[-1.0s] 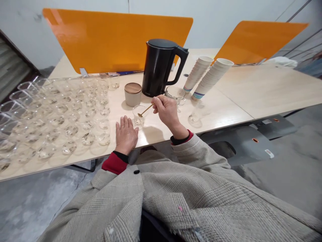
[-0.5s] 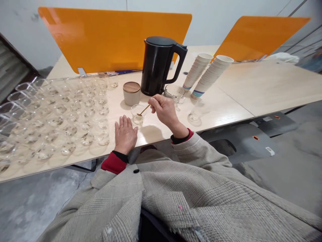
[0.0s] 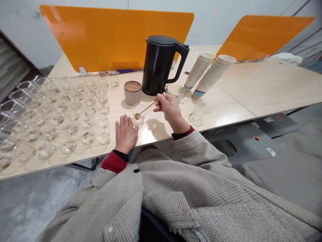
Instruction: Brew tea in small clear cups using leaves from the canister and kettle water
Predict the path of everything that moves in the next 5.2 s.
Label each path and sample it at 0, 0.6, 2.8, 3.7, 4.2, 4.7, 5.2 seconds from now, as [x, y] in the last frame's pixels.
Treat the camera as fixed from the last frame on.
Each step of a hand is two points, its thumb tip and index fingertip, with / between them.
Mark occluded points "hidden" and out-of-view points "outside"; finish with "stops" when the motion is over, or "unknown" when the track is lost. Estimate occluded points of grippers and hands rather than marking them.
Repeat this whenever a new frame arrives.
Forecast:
small gold spoon: [145, 110] [145, 109] hidden [179, 96] stops

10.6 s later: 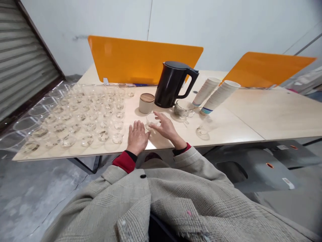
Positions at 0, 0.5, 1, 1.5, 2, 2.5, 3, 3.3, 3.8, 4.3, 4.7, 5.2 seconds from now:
small clear plastic cup: [151, 123] [145, 89] [132, 94] stops
small clear plastic cup: [205, 127] [205, 127] [205, 127] [205, 127] [205, 127] [205, 127] [205, 127] [205, 127] [205, 127] [209, 122] [213, 119] [174, 114]
right hand: [147, 125]/[152, 111] [139, 88]/[142, 82] [133, 97]/[135, 91] [132, 100]/[133, 92] [133, 100]/[133, 94] [147, 85]/[149, 74] [211, 119]/[213, 117] [207, 125]/[209, 116] [209, 124]/[208, 127] [211, 123]/[211, 125] [220, 119]/[216, 122] [178, 116]/[176, 121]

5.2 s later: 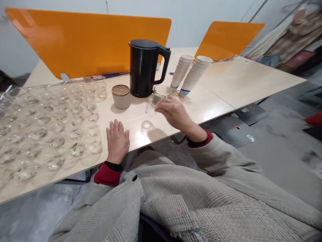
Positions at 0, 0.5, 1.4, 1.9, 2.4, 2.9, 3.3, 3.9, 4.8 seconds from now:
small clear plastic cup: [152, 106] [128, 116] stops
beige tea canister: [121, 99] [121, 99] [121, 99] [121, 99] [125, 93] [145, 118] [133, 134] [134, 133] [136, 133]
round wooden canister lid: [120, 90] [120, 90] [120, 90] [120, 90] [125, 84] [150, 109] [135, 127] [135, 127] [158, 121]
left hand: [126, 131]/[120, 122] [125, 131]/[121, 123] [127, 132]/[122, 124] [126, 132]/[122, 124] [126, 132]/[122, 125] [126, 132]/[125, 125] [138, 141]/[128, 125] [145, 139]/[129, 123] [143, 140]/[126, 124]
right hand: [156, 108]/[155, 113] [131, 118]/[131, 124] [130, 118]/[130, 122] [122, 95]/[122, 82] [121, 92]/[121, 77] [143, 122]/[142, 96] [132, 140]/[128, 117] [127, 134]/[128, 117] [165, 105]/[174, 96]

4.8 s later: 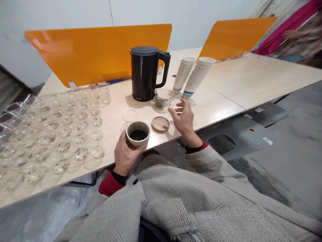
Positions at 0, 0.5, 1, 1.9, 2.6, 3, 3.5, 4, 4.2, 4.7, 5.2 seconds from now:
small gold spoon: [169, 99] [169, 97] [174, 90] [145, 125] [137, 115] [159, 94] [166, 98] stops
round wooden canister lid: [160, 124] [160, 124] [160, 124] [160, 124] [160, 124] [160, 124] [160, 124] [160, 124] [158, 125] [138, 130] [134, 131]
right hand: [167, 108]/[176, 99] [174, 88]/[173, 93] [192, 85]/[183, 89] [153, 119]/[151, 123] [144, 108]/[143, 111] [174, 90]/[167, 92] [171, 93]/[167, 95] [159, 122]/[161, 111] [153, 129]/[154, 117] [134, 137]/[130, 117] [129, 145]/[125, 126]

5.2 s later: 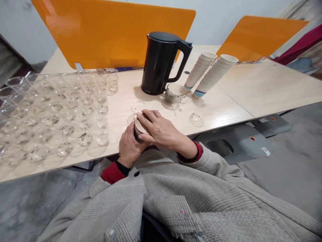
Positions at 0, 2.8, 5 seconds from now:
beige tea canister: [141, 130] [133, 93] [133, 93]
round wooden canister lid: [143, 123] [133, 82] [133, 82]
left hand: [152, 139]/[136, 120] [142, 121]/[128, 105] [155, 126]/[137, 101]
right hand: [136, 137]/[133, 117] [176, 50]/[177, 49] unknown

